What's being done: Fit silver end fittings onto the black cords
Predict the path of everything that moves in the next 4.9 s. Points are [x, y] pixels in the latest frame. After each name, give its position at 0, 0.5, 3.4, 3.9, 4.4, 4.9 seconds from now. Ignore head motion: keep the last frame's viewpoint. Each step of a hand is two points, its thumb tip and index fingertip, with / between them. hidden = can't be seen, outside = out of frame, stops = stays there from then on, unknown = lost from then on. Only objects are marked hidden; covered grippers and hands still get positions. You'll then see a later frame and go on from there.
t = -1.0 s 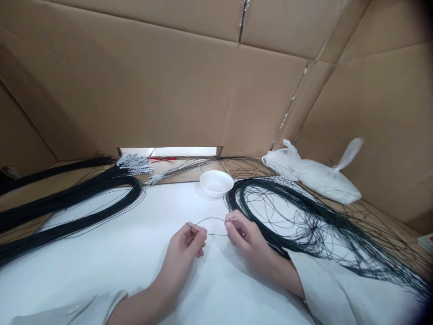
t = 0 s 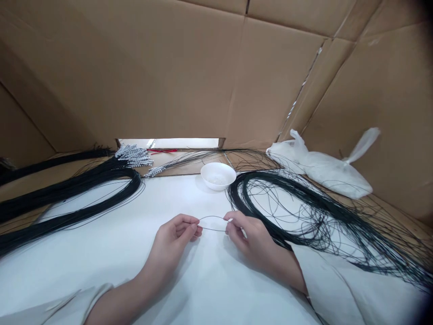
thin black cord: [214, 217] [211, 222] [185, 198] [204, 214] [199, 229] [198, 226]
left hand: [199, 222]/[199, 224] [191, 217]/[195, 226] [152, 203]/[154, 197] [174, 213]/[174, 219] [189, 220]/[191, 226] [191, 223]/[196, 222]
right hand: [231, 226]/[225, 222] [230, 229]/[224, 230] [213, 204]/[206, 221] [316, 188]/[330, 197] [203, 234]/[196, 221] [204, 227]/[203, 233]

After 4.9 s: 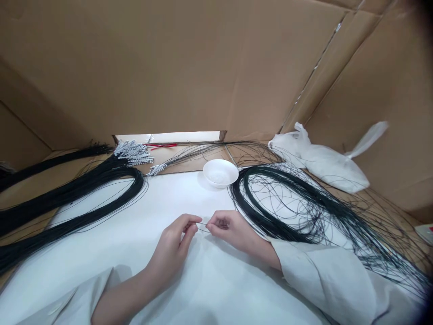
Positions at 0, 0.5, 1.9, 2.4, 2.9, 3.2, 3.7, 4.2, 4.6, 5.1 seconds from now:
left hand: [197, 226]/[201, 223] [198, 227]/[201, 230] [199, 233]/[199, 240] [199, 232]/[200, 241] [209, 201]/[209, 205] [223, 179]/[226, 175] [223, 180]/[221, 178] [225, 173]/[221, 174] [223, 168]/[225, 172] [226, 165]/[229, 168]

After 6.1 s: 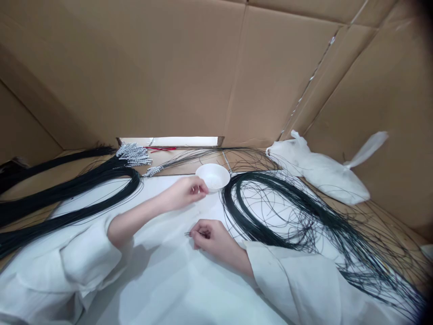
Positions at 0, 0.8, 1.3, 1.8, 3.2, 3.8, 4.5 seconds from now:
left hand: [205, 195]/[208, 195] [213, 186]/[210, 183] [213, 181]/[211, 179] [212, 173]/[215, 173] [210, 183]/[212, 180] [214, 183]/[211, 182] [210, 174]/[214, 178]

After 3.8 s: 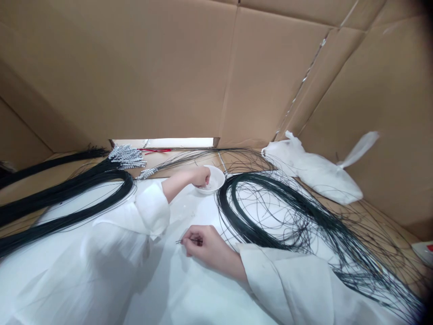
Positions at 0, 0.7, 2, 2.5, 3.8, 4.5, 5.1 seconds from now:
small silver end fitting: hidden hidden [171, 210] [175, 235] [177, 240] stops
left hand: [209, 185]/[207, 184] [205, 176]/[209, 180] [167, 213]/[172, 212] [172, 235]/[176, 240] [175, 237]/[179, 238] stops

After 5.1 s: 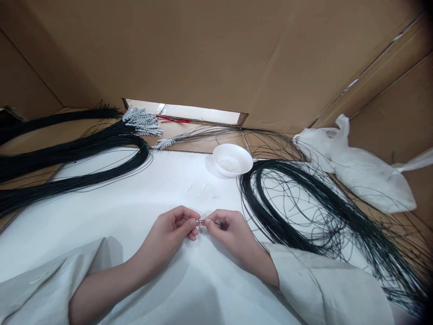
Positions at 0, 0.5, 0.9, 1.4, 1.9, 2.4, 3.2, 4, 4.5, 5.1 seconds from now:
small silver end fitting: hidden hidden hidden hidden hidden hidden [179, 192] [205, 217] stops
left hand: [197, 217]/[201, 220] [198, 218]/[200, 221] [199, 217]/[201, 221] [199, 218]/[201, 220] [198, 219]/[201, 222] [196, 220]/[199, 218] [179, 197]/[181, 191] [204, 216]/[204, 218] stops
right hand: [206, 221]/[203, 232] [206, 222]/[203, 232] [206, 221]/[203, 231] [206, 220]/[202, 229] [206, 223]/[203, 232] [202, 226]/[198, 225] [204, 223]/[202, 222] [206, 226]/[208, 226] stops

